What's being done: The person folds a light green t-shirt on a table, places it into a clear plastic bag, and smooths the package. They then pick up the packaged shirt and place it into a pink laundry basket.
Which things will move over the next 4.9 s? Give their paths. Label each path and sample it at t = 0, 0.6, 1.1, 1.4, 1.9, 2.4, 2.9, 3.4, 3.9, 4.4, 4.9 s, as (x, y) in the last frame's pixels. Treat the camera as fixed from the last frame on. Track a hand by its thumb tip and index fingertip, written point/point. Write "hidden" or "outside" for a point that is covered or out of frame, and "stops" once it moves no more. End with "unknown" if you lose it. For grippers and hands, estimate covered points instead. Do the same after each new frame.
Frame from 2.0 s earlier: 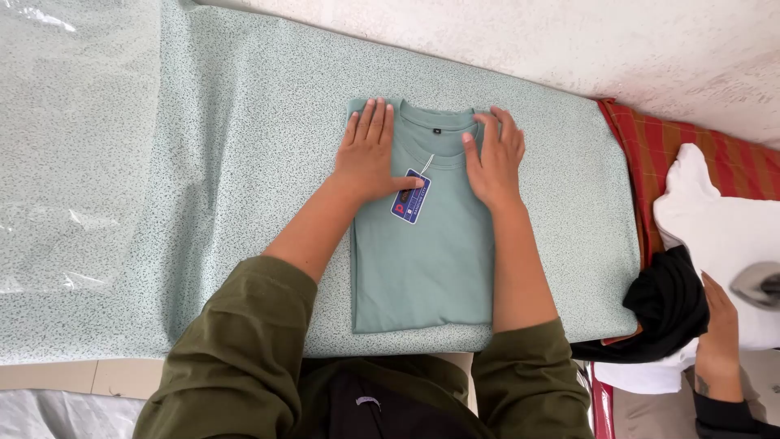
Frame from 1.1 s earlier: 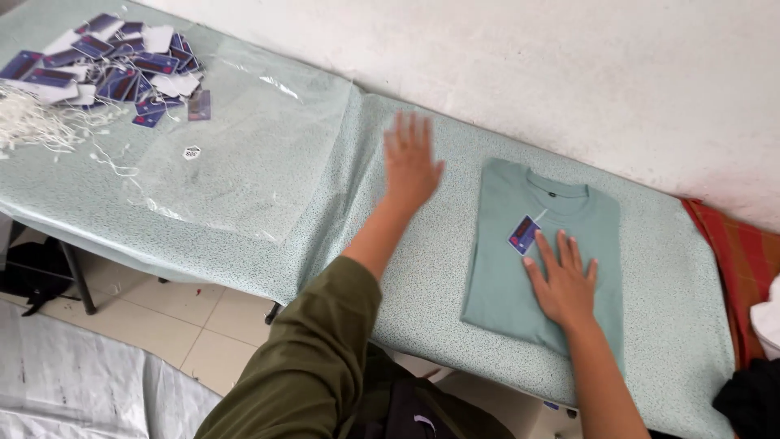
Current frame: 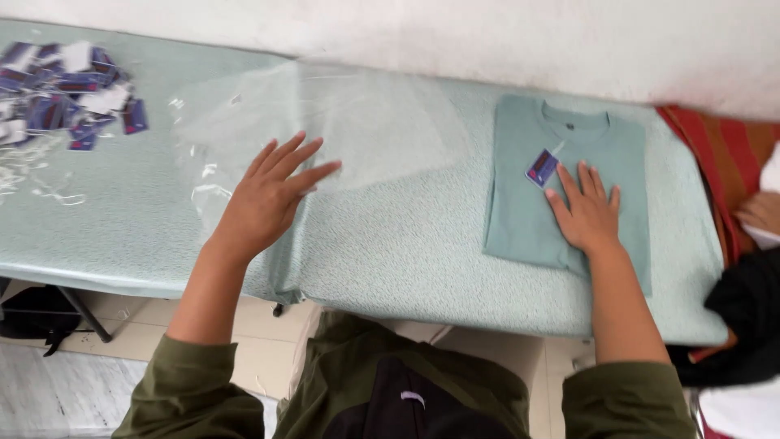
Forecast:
light green t-shirt: (568, 189) (577, 213) (591, 202) (583, 204) (597, 233) (581, 242) (609, 236) (541, 239) (521, 240) (519, 253) (461, 254)
clear plastic bag: (311, 137) (335, 157) (330, 148) (330, 149) (330, 149) (330, 149) (330, 149) (330, 149) (330, 153) stops
left hand: (311, 185)/(336, 166) (288, 213)/(312, 181) (397, 270)/(424, 246) (424, 277)/(447, 260) (514, 215)/(521, 210) (587, 204)/(605, 202) (514, 146)/(530, 157) (452, 207)/(461, 200) (422, 253)/(425, 208) (420, 232)/(425, 211) (409, 231)/(423, 208)
right hand: (549, 190)/(560, 168) (562, 230)/(566, 197) (484, 282)/(522, 234) (541, 300)/(518, 257) (651, 274)/(670, 254) (668, 282)/(674, 285) (646, 331)/(641, 326) (569, 358)/(582, 351) (457, 228)/(488, 174) (496, 211)/(498, 180) (441, 252)/(439, 222)

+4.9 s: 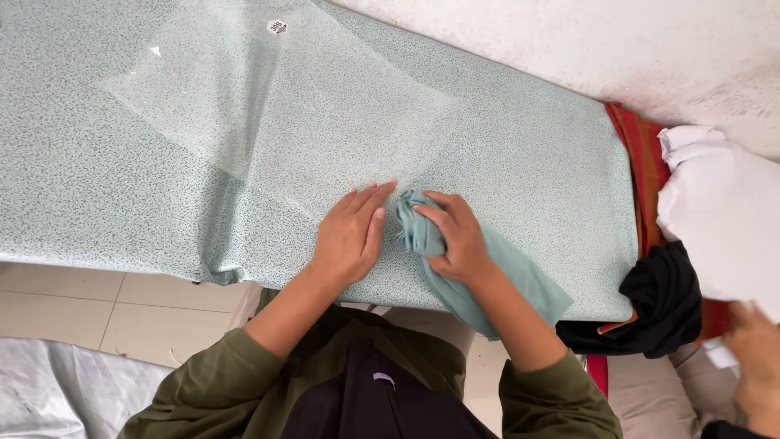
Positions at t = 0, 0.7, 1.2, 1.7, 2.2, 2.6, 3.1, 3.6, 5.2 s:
light green t-shirt: (481, 266) (478, 277) (460, 289) (414, 280) (387, 251) (369, 234) (351, 209) (318, 160) (399, 177)
clear plastic bag: (286, 112) (305, 113) (369, 128) (350, 127) (338, 125) (332, 126) (331, 129) (337, 126) (450, 197)
left hand: (381, 212)/(395, 186) (414, 269)/(439, 232) (422, 295)/(460, 267) (421, 292)/(460, 263) (373, 282)/(375, 225) (348, 266)/(371, 229) (364, 278)/(369, 228) (353, 275)/(376, 235) (345, 63)/(341, 68)
right hand: (412, 236)/(412, 204) (402, 247)/(394, 226) (446, 243)/(442, 197) (378, 229)/(373, 195) (378, 266)/(368, 214) (361, 217)/(343, 178) (320, 203)/(306, 147) (291, 152)/(267, 121) (374, 155)/(378, 120)

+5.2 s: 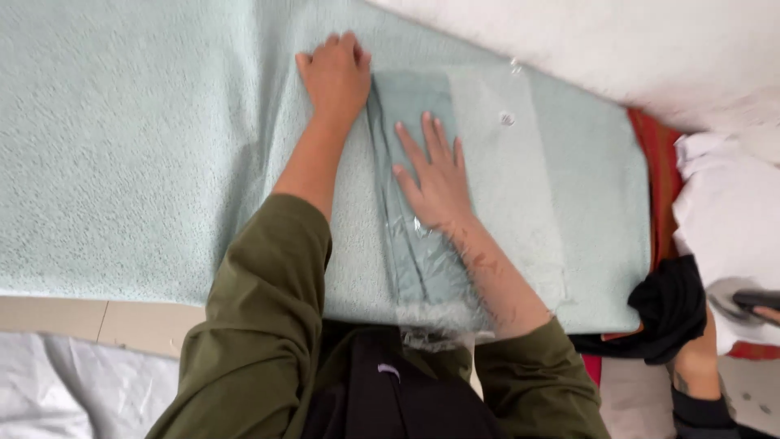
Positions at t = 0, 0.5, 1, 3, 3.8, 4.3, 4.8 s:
light green t-shirt: (422, 189) (418, 185) (420, 187) (424, 177) (433, 175) (432, 179) (434, 182)
clear plastic bag: (466, 201) (464, 200) (462, 199) (453, 190) (446, 193) (440, 194) hidden
right hand: (396, 166)/(400, 126) (376, 196)/(386, 149) (395, 306)/(402, 251) (421, 173)/(424, 132) (491, 181)/(516, 157) (417, 163)/(434, 121) (402, 172)/(408, 124)

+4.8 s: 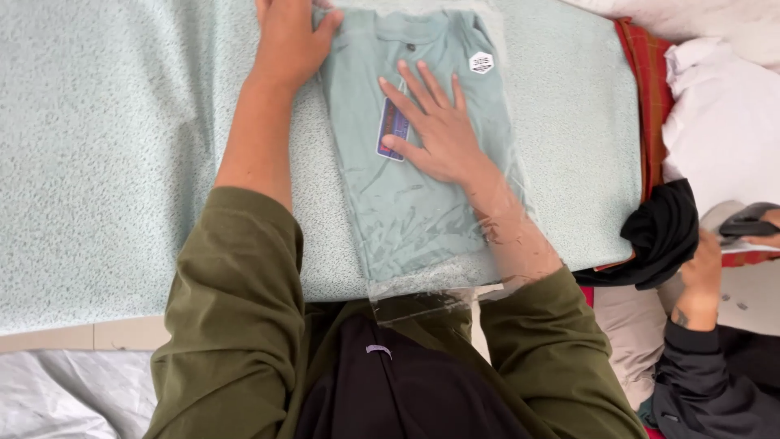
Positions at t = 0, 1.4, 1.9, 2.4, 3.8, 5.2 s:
light green t-shirt: (420, 144) (422, 132) (428, 121) (423, 124) (416, 129) (427, 121)
right hand: (383, 138)/(382, 81) (370, 90)/(368, 44) (347, 112)/(343, 53) (337, 91)/(330, 38) (384, 74)/(391, 23) (464, 214)/(480, 168)

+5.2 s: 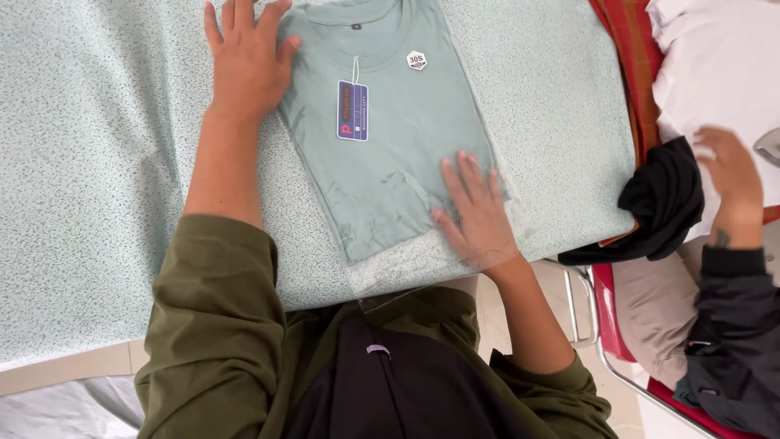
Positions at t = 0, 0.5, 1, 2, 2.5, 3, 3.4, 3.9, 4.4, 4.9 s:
left hand: (296, 41)/(287, 4) (360, 141)/(349, 85) (378, 276)/(378, 231) (320, 249)/(333, 196) (314, 238)/(330, 190) (321, 236)/(352, 204) (321, 230)/(350, 204) (318, 230)/(350, 203) (312, 234)/(348, 202) (314, 236)/(345, 192)
right hand: (434, 209)/(444, 161) (453, 224)/(458, 177) (465, 220)/(458, 188) (375, 294)/(348, 246) (362, 271)/(349, 263) (432, 215)/(445, 171) (447, 196)/(470, 158) (425, 180)/(437, 139) (417, 98)/(433, 61) (386, 54)/(410, 17)

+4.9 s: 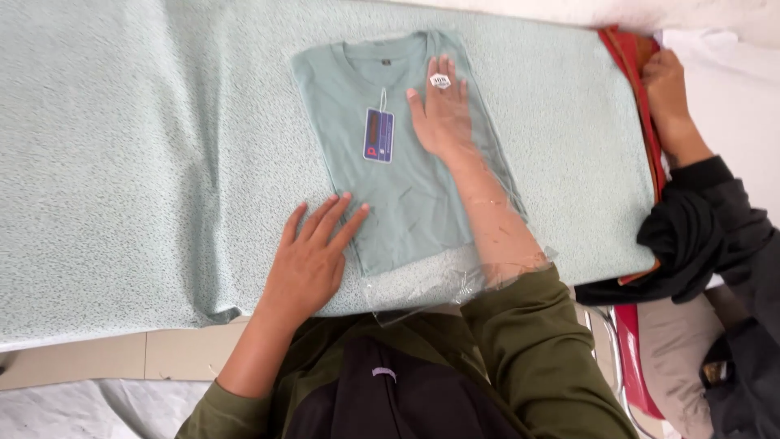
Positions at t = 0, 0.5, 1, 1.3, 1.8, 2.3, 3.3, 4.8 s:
left hand: (333, 249)/(366, 209) (334, 251)/(366, 210) (333, 250)/(365, 211) (333, 250)/(365, 210) (333, 250)/(366, 211) (336, 250)/(364, 216) (336, 243)/(356, 215) (425, 297)/(462, 270)
right hand: (413, 90)/(437, 59) (406, 70)/(413, 37) (408, 69)/(417, 34) (412, 66)/(436, 31) (406, 70)/(420, 32) (362, 97)/(364, 55) (441, 187)/(462, 147) (521, 286)/(523, 262)

